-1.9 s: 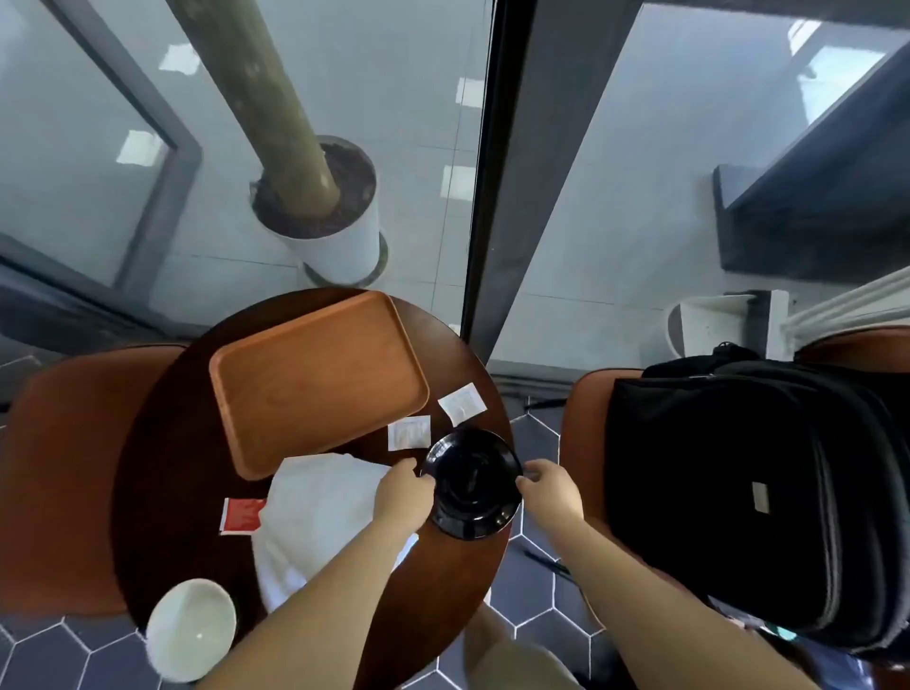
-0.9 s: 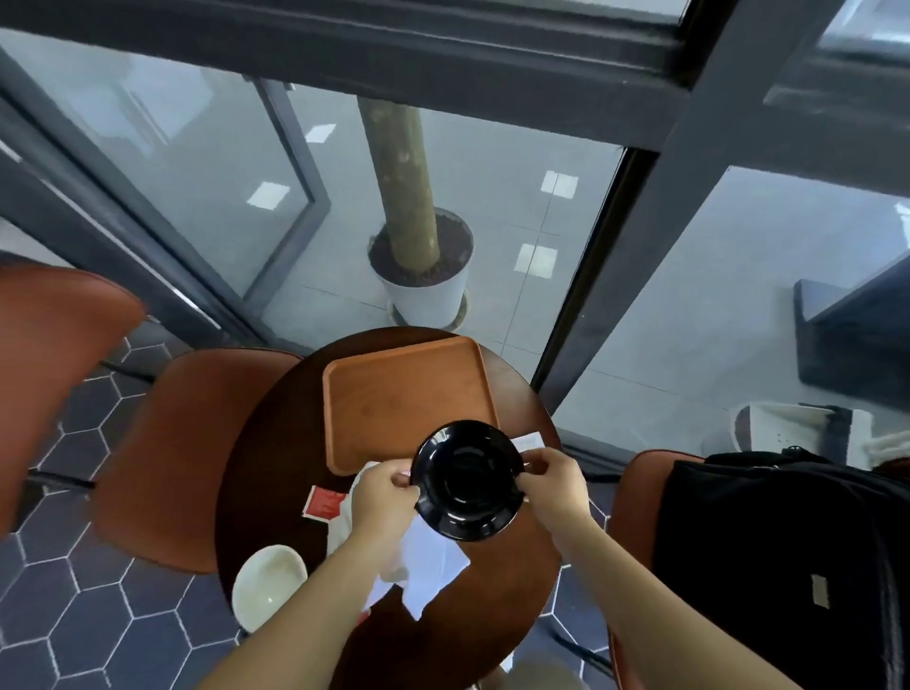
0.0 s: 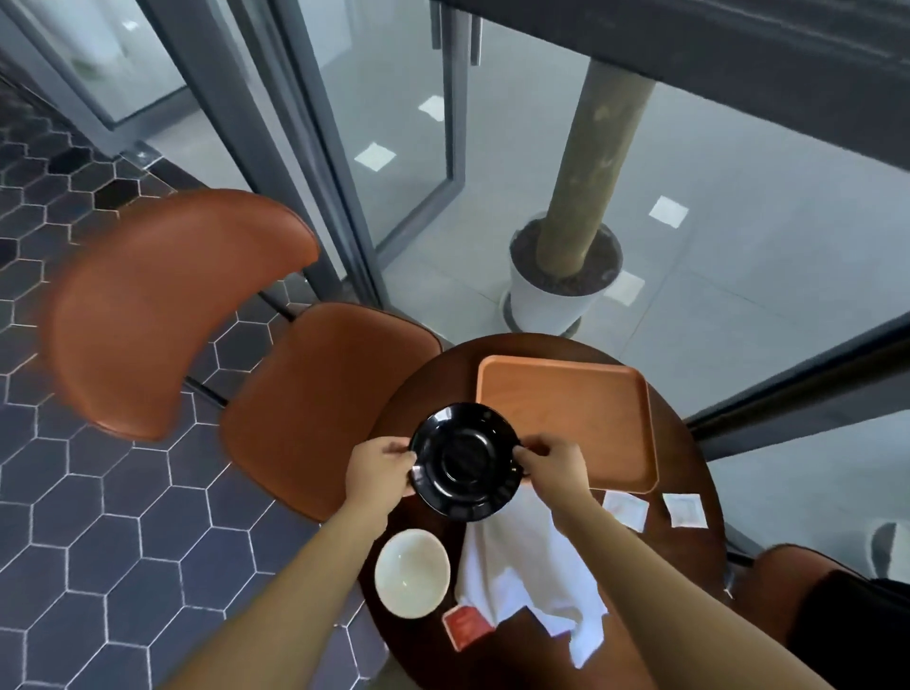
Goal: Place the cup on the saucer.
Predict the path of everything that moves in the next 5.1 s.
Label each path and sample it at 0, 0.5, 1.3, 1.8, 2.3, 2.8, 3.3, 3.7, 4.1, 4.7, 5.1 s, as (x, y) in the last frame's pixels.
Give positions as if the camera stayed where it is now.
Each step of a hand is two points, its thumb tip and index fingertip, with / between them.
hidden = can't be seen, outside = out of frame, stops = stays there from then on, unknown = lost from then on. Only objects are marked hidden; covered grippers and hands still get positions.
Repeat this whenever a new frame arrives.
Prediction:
black saucer: (465, 461) (427, 433) (423, 424) stops
black cup with white interior: (412, 573) (412, 573) (412, 573) (412, 573) (412, 573) (412, 573) (412, 573) (412, 573) (415, 575) (419, 540) (438, 442)
left hand: (410, 458)/(417, 445) (381, 433)/(380, 424) (378, 421)/(381, 419) (378, 419)/(375, 412) (373, 475)/(370, 463) (357, 539)/(356, 522) (390, 519)/(391, 494) (399, 517)/(393, 494) (397, 514)/(393, 492) (400, 536)/(391, 492) (397, 516)/(394, 492)
right hand: (518, 456)/(512, 453) (468, 419)/(469, 414) (465, 410)/(466, 411) (464, 411)/(467, 403) (456, 444)/(455, 436) (459, 548)/(458, 544) (434, 646)/(437, 634) (415, 634)/(423, 647) (406, 627)/(414, 641) (421, 595)/(428, 614) (431, 483)/(432, 503)

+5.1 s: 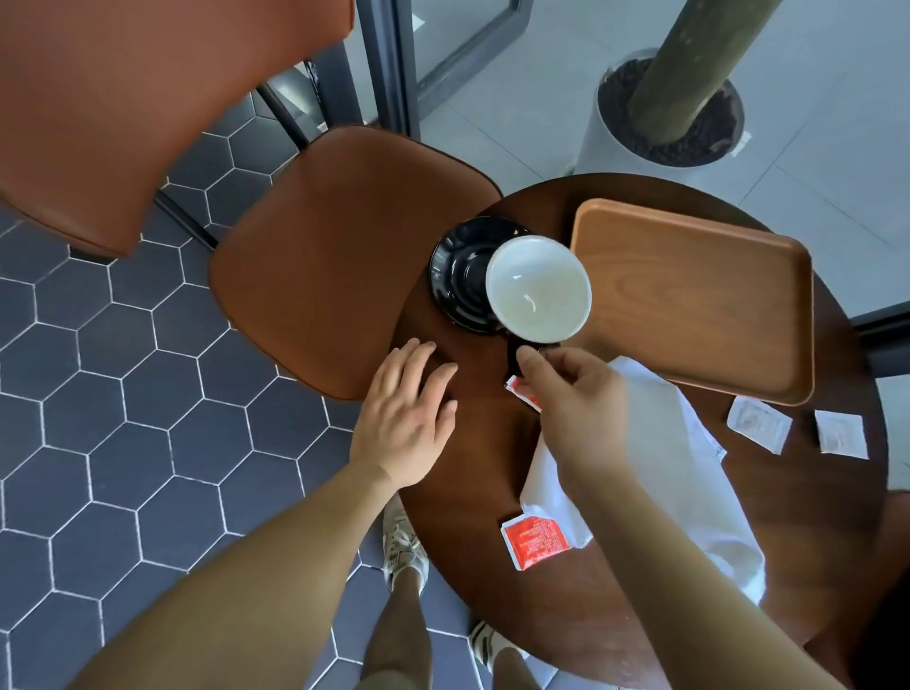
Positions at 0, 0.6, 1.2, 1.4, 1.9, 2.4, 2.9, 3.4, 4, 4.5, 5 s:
black cup with white interior: (537, 290) (512, 264) (501, 264) stops
left hand: (447, 396)/(443, 366) (447, 397)/(444, 368) (450, 395)/(445, 369) (486, 345)/(454, 324) (466, 307)/(456, 298) (467, 304)/(459, 296) (466, 305)/(458, 295) (467, 308)/(458, 297) (459, 304)/(452, 293) (448, 326)/(438, 306) (578, 465)/(543, 429)
right hand: (524, 346)/(519, 377) (499, 304)/(496, 335) (524, 328)/(525, 325) (531, 313)/(540, 320) (528, 323)/(532, 327) (528, 324)/(534, 328) (527, 325)/(532, 329) (523, 325)/(527, 330) (523, 327)/(526, 332) (543, 337)/(548, 330) (767, 484)/(764, 470)

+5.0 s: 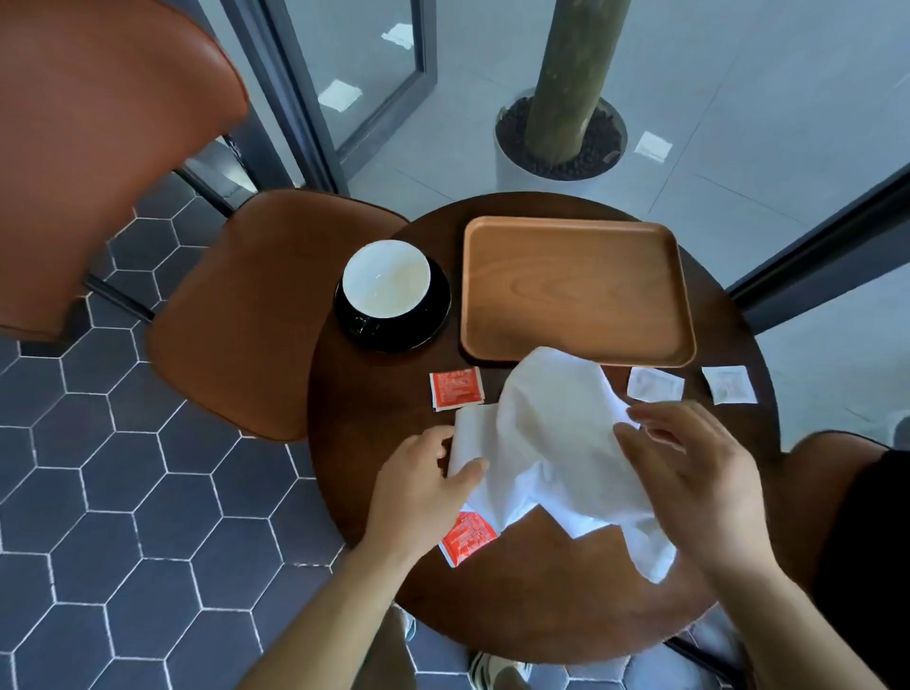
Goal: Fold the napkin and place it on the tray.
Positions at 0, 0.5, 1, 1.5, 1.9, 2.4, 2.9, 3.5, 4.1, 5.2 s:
white cloth napkin: (559, 447) (546, 447) (562, 425) (539, 441) (543, 446) (579, 416) (588, 372) (582, 377) (587, 388) (580, 393)
left hand: (481, 451)/(454, 426) (478, 434)/(490, 435) (449, 399)/(452, 390) (424, 435)/(411, 456) (475, 375)/(458, 371) (510, 335)/(513, 329) (472, 336)/(471, 330) (462, 334)/(466, 319) (454, 399)/(435, 369) (430, 450)/(434, 443)
right hand: (625, 430)/(627, 420) (609, 484)/(608, 472) (692, 511)/(677, 504) (670, 380)/(659, 410) (628, 347)/(630, 345) (718, 315)/(687, 336) (714, 279)/(726, 240) (737, 274)/(734, 283) (756, 368)/(745, 361) (740, 503)/(715, 504)

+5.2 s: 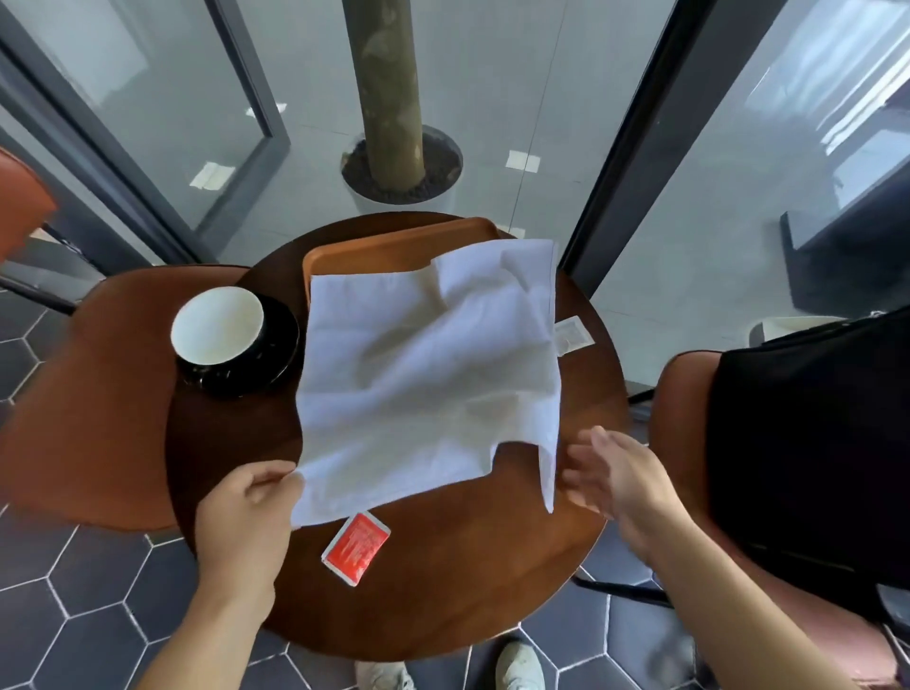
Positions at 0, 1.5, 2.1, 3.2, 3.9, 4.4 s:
white cloth napkin: (431, 377) (488, 423) (487, 437) (477, 436) (464, 408) (462, 385)
left hand: (296, 476)/(296, 467) (299, 547)/(307, 538) (310, 609)/(319, 573) (276, 544)/(271, 542) (287, 421)/(295, 414) (290, 357)/(294, 353)
right hand: (592, 431)/(576, 440) (732, 497)/(736, 485) (718, 477)/(718, 470) (708, 461)/(707, 463) (654, 368)/(651, 360) (622, 311)/(616, 306)

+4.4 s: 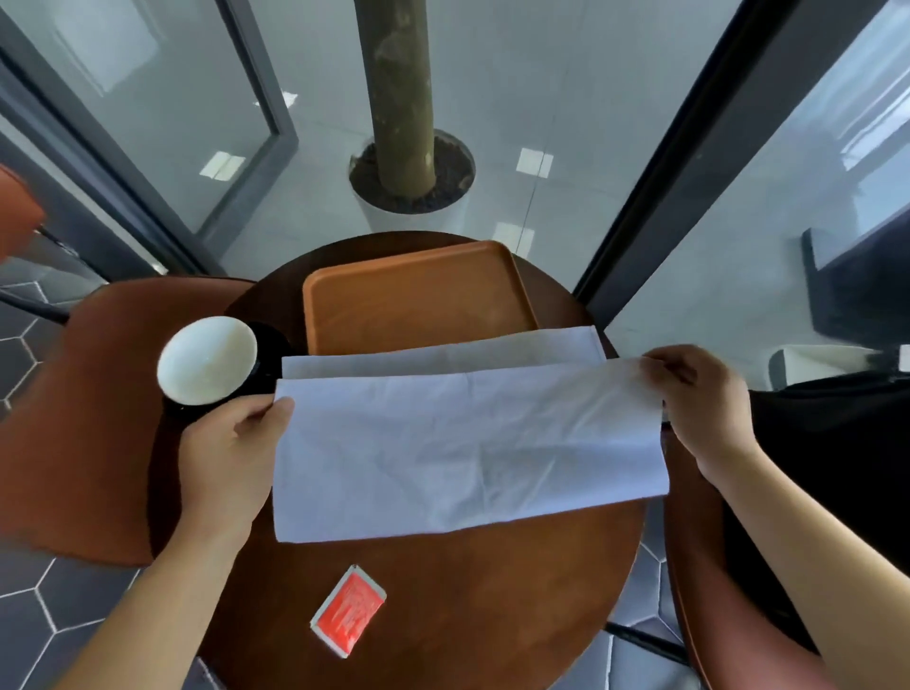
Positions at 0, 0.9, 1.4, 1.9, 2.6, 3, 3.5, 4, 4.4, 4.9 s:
white cloth napkin: (469, 438) (472, 418) (463, 424) (461, 425) (444, 467) (416, 513) (405, 518) (401, 519) (400, 519) (410, 518)
left hand: (282, 403)/(288, 397) (289, 423)/(274, 412) (303, 480)/(285, 495) (312, 482)/(289, 500) (244, 560)/(234, 537) (205, 632)/(194, 608) (201, 610)/(187, 586) (205, 597)/(185, 571) (206, 598)/(197, 566) (244, 594)/(236, 568)
right hand: (647, 361)/(642, 357) (618, 335)/(617, 329) (629, 441)/(636, 433) (632, 439)/(642, 437) (625, 496)/(638, 459) (577, 526)/(575, 496) (386, 514)/(394, 462) (420, 564)/(399, 536) (399, 511)/(406, 462) (387, 484)/(376, 454)

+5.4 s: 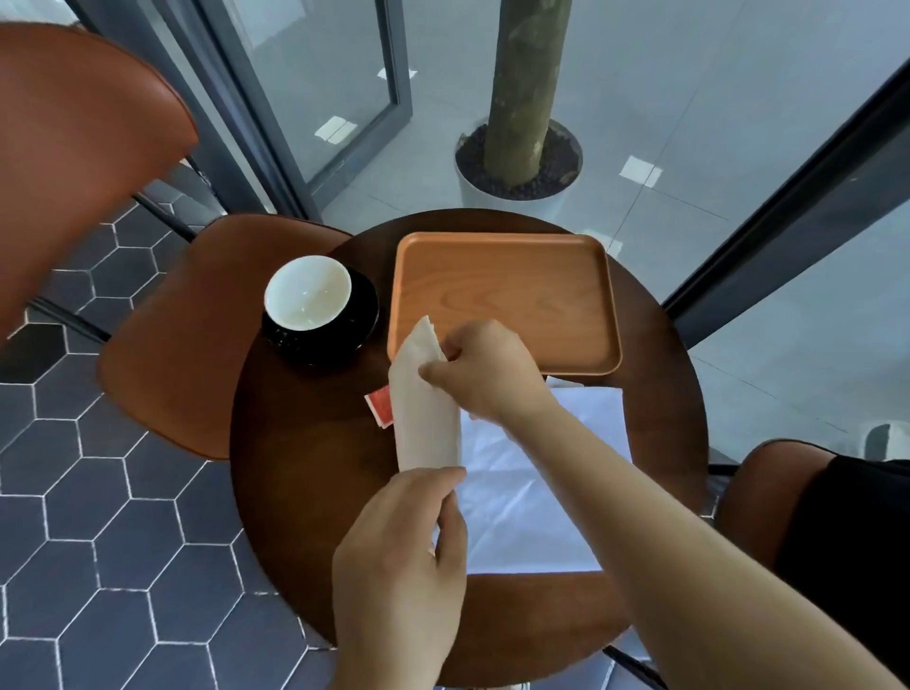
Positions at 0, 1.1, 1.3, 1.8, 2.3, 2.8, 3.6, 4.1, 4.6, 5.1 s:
white cloth napkin: (500, 469) (560, 476) (546, 481) (541, 478) (541, 478) (547, 485) (545, 481) (535, 500) (525, 496) (519, 483)
left hand: (442, 494)/(458, 476) (550, 480)/(530, 429) (521, 473)/(488, 413) (491, 521)/(471, 469) (493, 574)/(474, 528) (472, 552)/(445, 503) (452, 550)/(473, 528) (439, 543)/(447, 529) (433, 492)/(438, 475) (442, 434)/(439, 425)
right hand: (427, 366)/(456, 379) (621, 469)/(636, 426) (590, 505)/(609, 451) (608, 526)/(640, 483) (637, 559)/(662, 546) (620, 583)/(644, 535) (641, 552)/(636, 540) (643, 554)/(643, 547) (622, 492)/(621, 475) (599, 442)/(600, 435)

